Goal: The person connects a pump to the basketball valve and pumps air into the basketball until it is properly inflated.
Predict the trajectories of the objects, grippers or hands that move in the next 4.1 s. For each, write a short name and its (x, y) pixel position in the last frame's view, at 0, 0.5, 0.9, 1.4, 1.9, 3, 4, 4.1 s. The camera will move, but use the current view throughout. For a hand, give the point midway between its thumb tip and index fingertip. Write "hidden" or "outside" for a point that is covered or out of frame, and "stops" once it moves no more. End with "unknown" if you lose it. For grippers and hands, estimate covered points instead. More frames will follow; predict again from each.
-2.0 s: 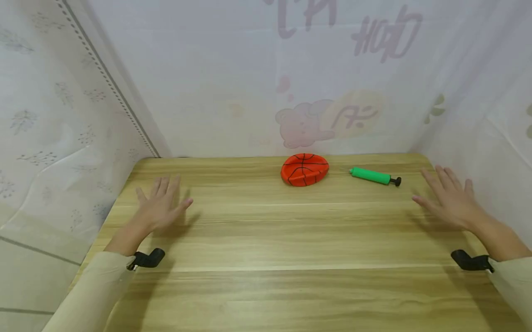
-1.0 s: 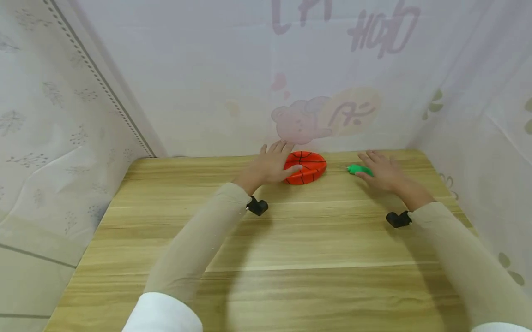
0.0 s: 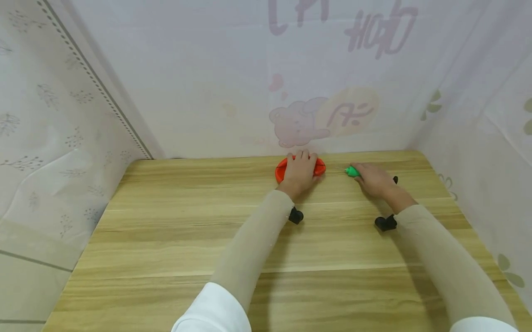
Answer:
small orange basketball: (300, 169) (295, 169) (279, 167) (273, 179) (269, 187) (265, 197) (264, 201) (264, 201)
green hand pump with black plunger: (370, 175) (375, 173) (378, 175) (367, 182) (352, 189) (342, 199) (335, 204) (335, 204)
left hand: (312, 168) (310, 165) (296, 166) (288, 178) (287, 184) (284, 197) (285, 202) (285, 202)
right hand: (347, 171) (352, 170) (354, 170) (337, 179) (325, 187) (315, 200) (309, 206) (309, 207)

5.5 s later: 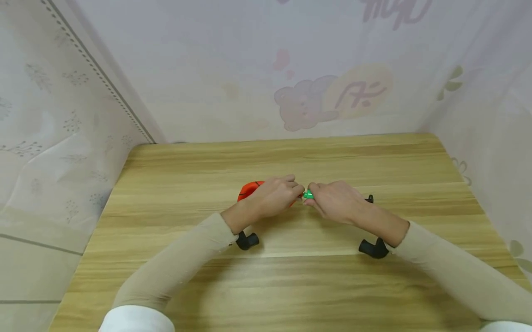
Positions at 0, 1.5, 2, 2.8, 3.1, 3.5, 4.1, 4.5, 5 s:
small orange basketball: (268, 196) (246, 171) (241, 177) stops
green hand pump with black plunger: (334, 197) (309, 182) (295, 196) (295, 193) (294, 194) (291, 192) stops
left hand: (290, 198) (270, 181) (267, 191) (306, 200) (304, 204) (301, 201) stops
right hand: (307, 203) (328, 191) (311, 215) (312, 212) (317, 216) (351, 228) (322, 214) (317, 212) (347, 224)

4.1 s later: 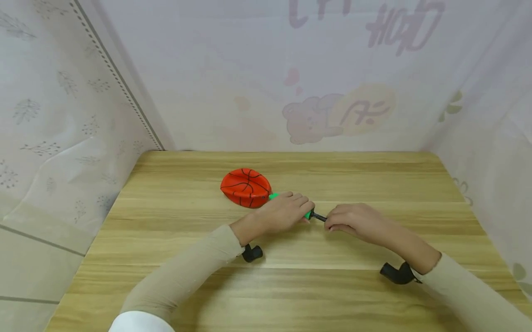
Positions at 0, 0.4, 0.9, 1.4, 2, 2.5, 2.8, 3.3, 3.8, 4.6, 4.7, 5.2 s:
right hand: (323, 232) (318, 230) (347, 245) (322, 229) (327, 232) (344, 238) (322, 230) (319, 230) (345, 240) (317, 227) (322, 229) (342, 237)

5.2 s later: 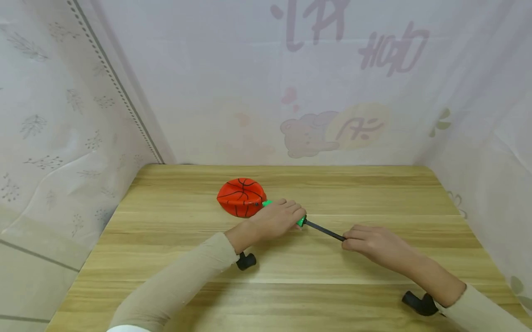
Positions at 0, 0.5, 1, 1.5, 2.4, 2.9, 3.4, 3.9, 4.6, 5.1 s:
right hand: (340, 249) (311, 234) (331, 247) (324, 239) (339, 248) (319, 236) (314, 234) (341, 246) (309, 230) (337, 245)

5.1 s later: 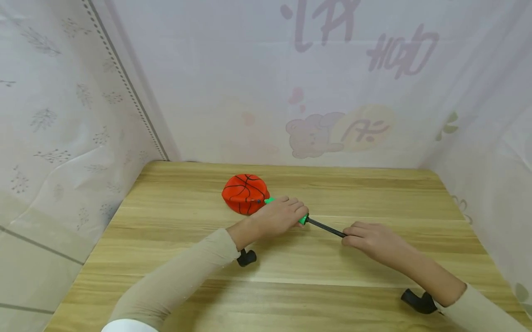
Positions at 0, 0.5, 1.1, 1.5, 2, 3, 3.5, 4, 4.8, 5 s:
right hand: (341, 246) (326, 237) (318, 235) (342, 246) (313, 232) (340, 245) (311, 231) (329, 242) (316, 232) (310, 230)

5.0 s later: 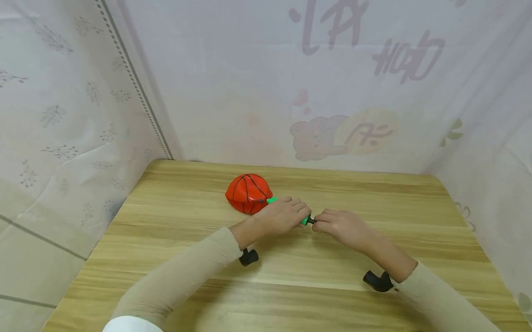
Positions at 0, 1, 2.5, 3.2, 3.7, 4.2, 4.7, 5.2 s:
right hand: (313, 231) (328, 239) (319, 234) (344, 246) (333, 240) (314, 231) (344, 246) (323, 233)

